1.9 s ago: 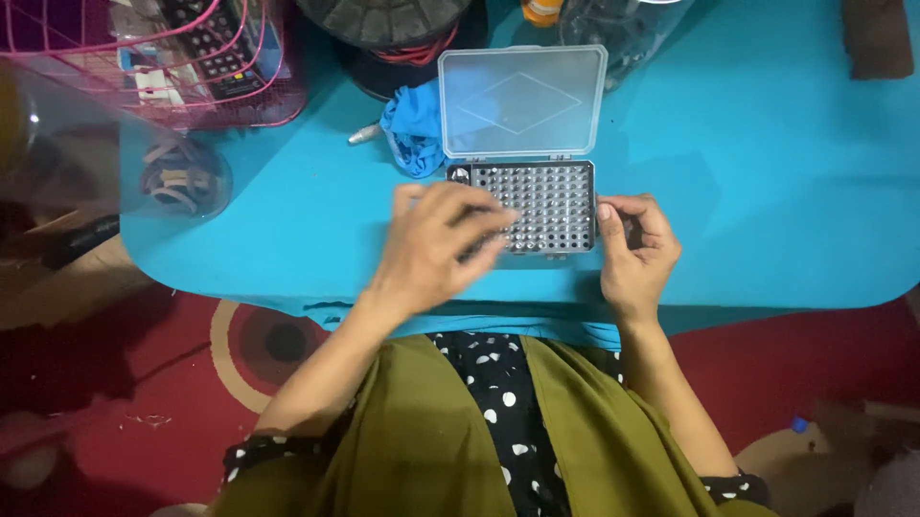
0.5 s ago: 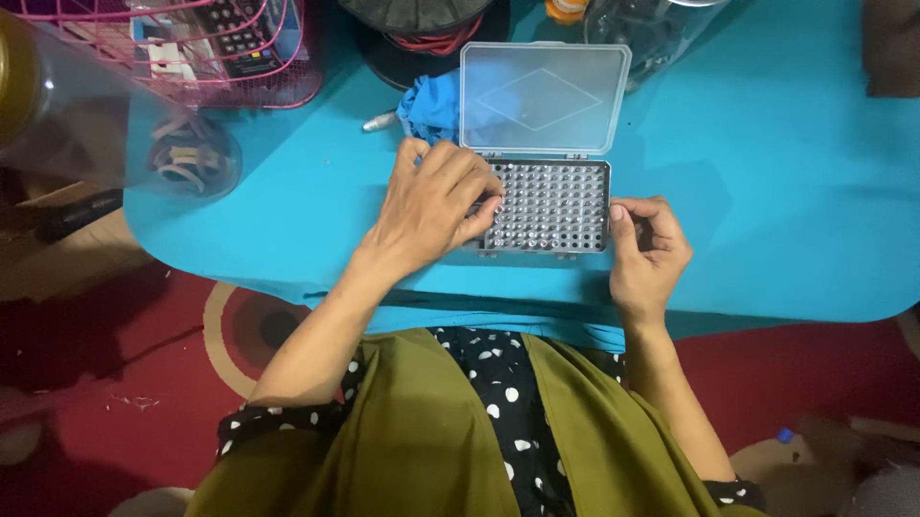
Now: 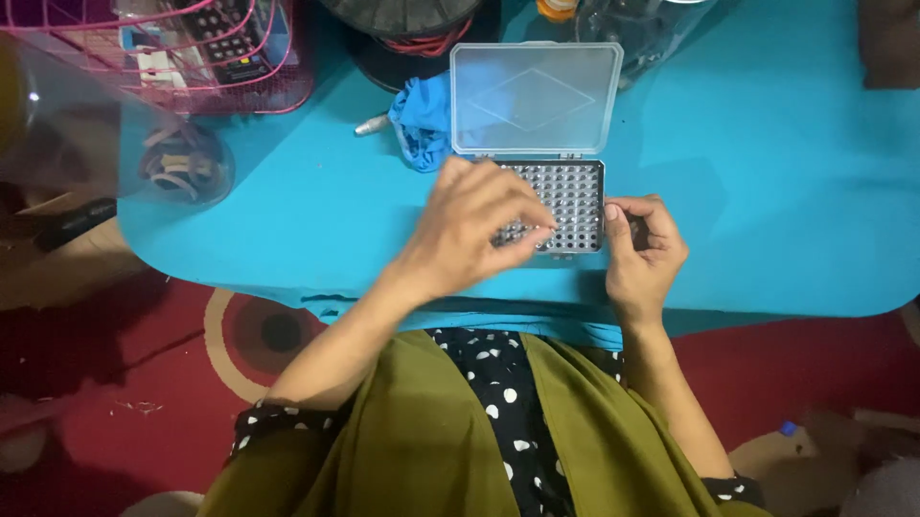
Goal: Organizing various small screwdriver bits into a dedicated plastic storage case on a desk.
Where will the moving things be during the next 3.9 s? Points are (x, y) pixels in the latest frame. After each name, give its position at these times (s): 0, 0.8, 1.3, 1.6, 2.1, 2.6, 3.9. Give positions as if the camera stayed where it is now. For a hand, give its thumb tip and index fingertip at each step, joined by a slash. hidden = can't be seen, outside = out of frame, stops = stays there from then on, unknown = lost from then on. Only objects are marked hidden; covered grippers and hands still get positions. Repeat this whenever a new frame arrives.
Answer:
small silver screwdriver bit: hidden hidden hidden (494, 206) (496, 214) (585, 249) hidden
left hand: (546, 240)/(546, 222) (554, 247)/(550, 239) (490, 209)/(485, 199) (488, 216)/(489, 198) (491, 224)/(491, 207) (572, 261)/(575, 242) (490, 227)/(485, 217)
right hand: (612, 207)/(612, 205) (607, 208)/(608, 206) (584, 250)/(586, 238) (567, 260)/(563, 248) (592, 250)/(606, 232) (598, 250)/(608, 233) (558, 258)/(570, 238)

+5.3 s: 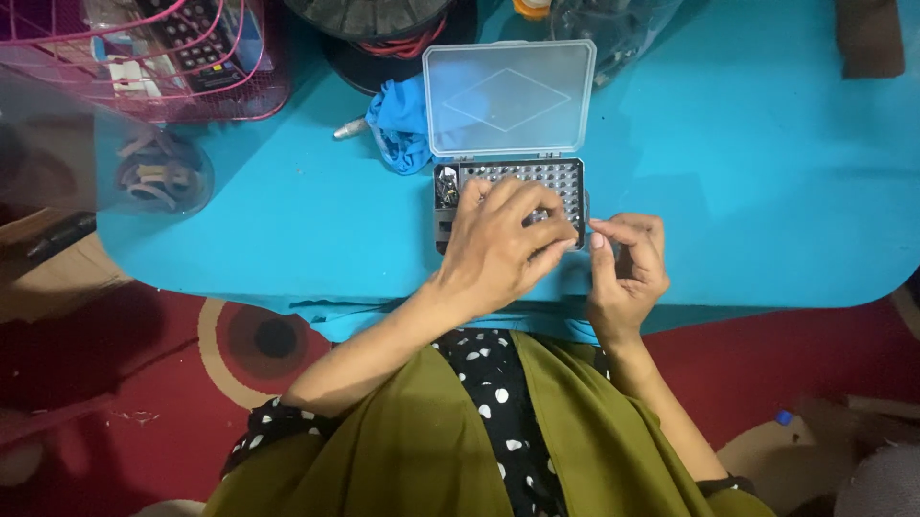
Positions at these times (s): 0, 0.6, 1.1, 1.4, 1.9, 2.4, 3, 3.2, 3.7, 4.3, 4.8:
small silver screwdriver bit: hidden hidden (478, 229) (483, 226) (574, 226) (601, 235) hidden hidden hidden hidden hidden
small silver screwdriver bit: hidden hidden hidden hidden hidden hidden hidden hidden hidden (574, 236) (496, 177)
left hand: (567, 249)/(567, 237) (467, 222)/(466, 212) (462, 239)/(474, 225) (467, 225)/(476, 219) (556, 233)/(566, 221) (589, 238)/(597, 229) (563, 242)/(571, 221) (498, 198)/(500, 183) (464, 191)/(462, 176) stops
right hand: (596, 234)/(595, 227) (568, 246)/(578, 230) (564, 247)/(569, 231) (600, 239)/(590, 226) (578, 244)/(623, 203) (577, 247)/(617, 207) (571, 245)/(594, 218) (562, 248)/(575, 231) (568, 243)/(571, 233) (576, 232)/(579, 234) (497, 180)/(502, 180)

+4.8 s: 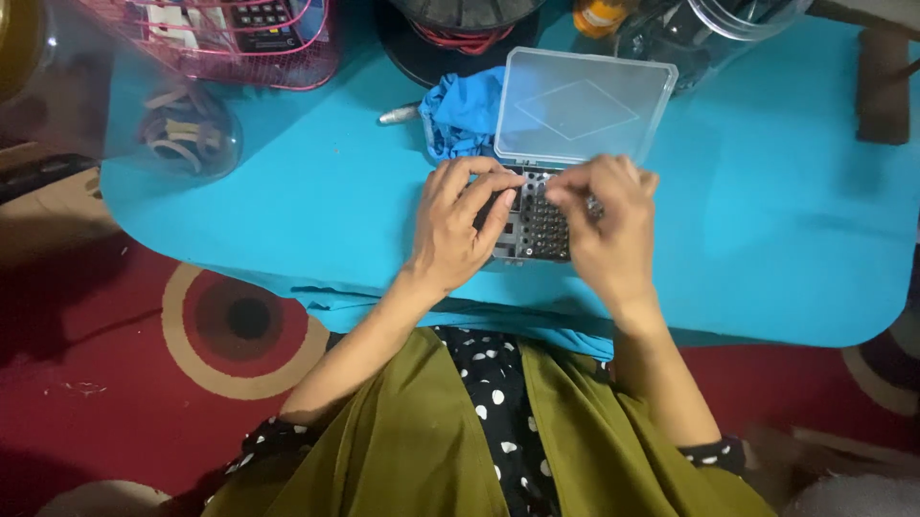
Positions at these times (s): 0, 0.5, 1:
small silver screwdriver bit: (548, 190) (539, 168) (535, 169)
right hand: (548, 193)/(554, 193) (545, 168)/(549, 167) (566, 196)/(538, 172)

